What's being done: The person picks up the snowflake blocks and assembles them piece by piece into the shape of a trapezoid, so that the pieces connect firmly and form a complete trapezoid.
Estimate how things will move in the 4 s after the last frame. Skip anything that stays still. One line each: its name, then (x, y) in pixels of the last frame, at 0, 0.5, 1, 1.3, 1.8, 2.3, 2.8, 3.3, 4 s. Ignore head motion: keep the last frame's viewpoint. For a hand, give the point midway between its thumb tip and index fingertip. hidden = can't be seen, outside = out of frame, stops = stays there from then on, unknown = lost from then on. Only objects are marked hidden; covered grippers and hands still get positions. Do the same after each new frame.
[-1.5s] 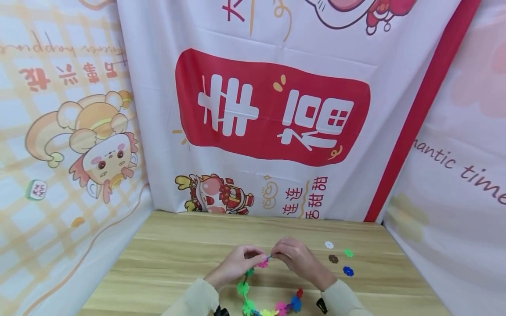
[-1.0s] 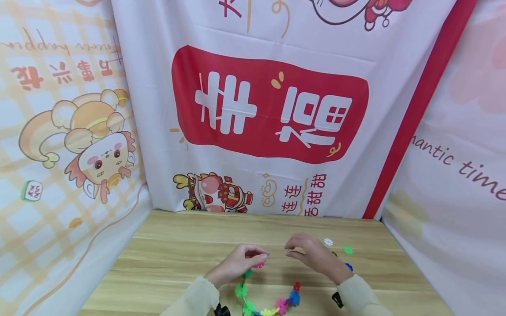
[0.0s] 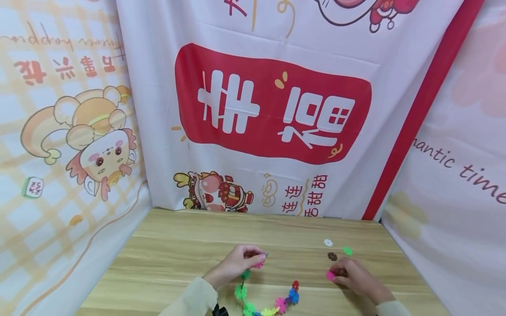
pink snowflake block: (330, 276) (323, 268) (294, 252) (280, 251) (274, 251) stops
right hand: (326, 276) (320, 265) (292, 248) (278, 247) (272, 247) stops

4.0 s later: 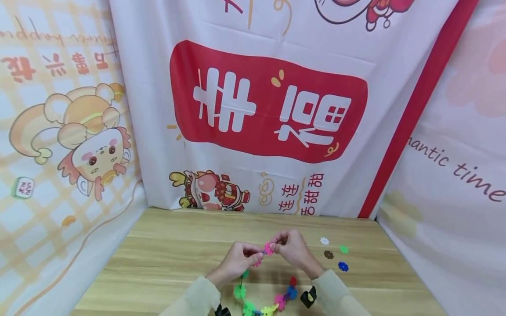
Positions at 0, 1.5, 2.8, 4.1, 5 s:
pink snowflake block: (269, 248) (266, 252) (256, 244) (257, 251) (258, 252)
dark blue snowflake block: (343, 266) (343, 266) (346, 268) (268, 247) (264, 250)
light blue snowflake block: (263, 254) (259, 257) (252, 252) (253, 259) (254, 259)
left hand: (261, 253) (262, 247) (251, 241) (253, 246) (255, 248)
right hand: (266, 246) (269, 245) (340, 267) (266, 246) (262, 248)

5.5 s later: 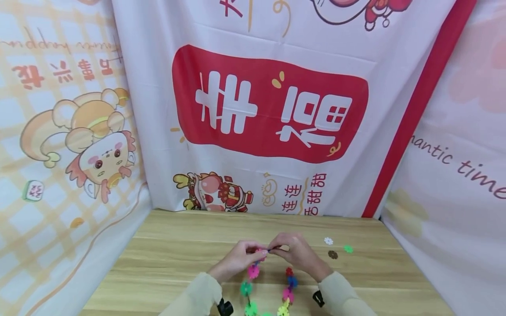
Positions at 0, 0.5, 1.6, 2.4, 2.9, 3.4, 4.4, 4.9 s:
brown snowflake block: (333, 255) hidden (332, 258) (284, 249) (274, 250) (273, 250) stops
right hand: (265, 251) (304, 246) (327, 256) (282, 246) (272, 247) stops

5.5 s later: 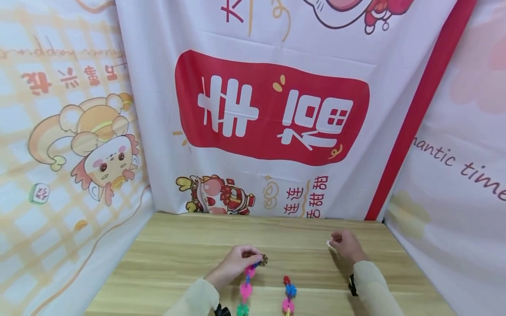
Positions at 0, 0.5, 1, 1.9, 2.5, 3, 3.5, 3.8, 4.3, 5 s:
white snowflake block: (330, 243) (329, 246) (316, 246) (274, 255) (269, 255) (271, 257) stops
light green snowflake block: (350, 252) (350, 252) (350, 252) (350, 252) (350, 252) (350, 252) (350, 252) (350, 252) (348, 251) (332, 254)
right hand: (326, 239) (327, 243) (313, 244) (273, 255) (269, 256) (270, 257) (328, 245) (348, 247) (347, 251) (329, 251)

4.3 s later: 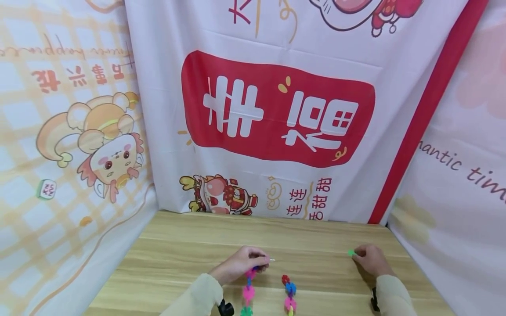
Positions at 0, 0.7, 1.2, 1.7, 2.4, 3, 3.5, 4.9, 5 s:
light green snowflake block: (351, 254) (335, 256) (304, 259) (284, 262) (279, 262) (275, 260) stops
right hand: (349, 254) (332, 253) (301, 256) (280, 257) (276, 257) (273, 256) (274, 256) (277, 272) (278, 269)

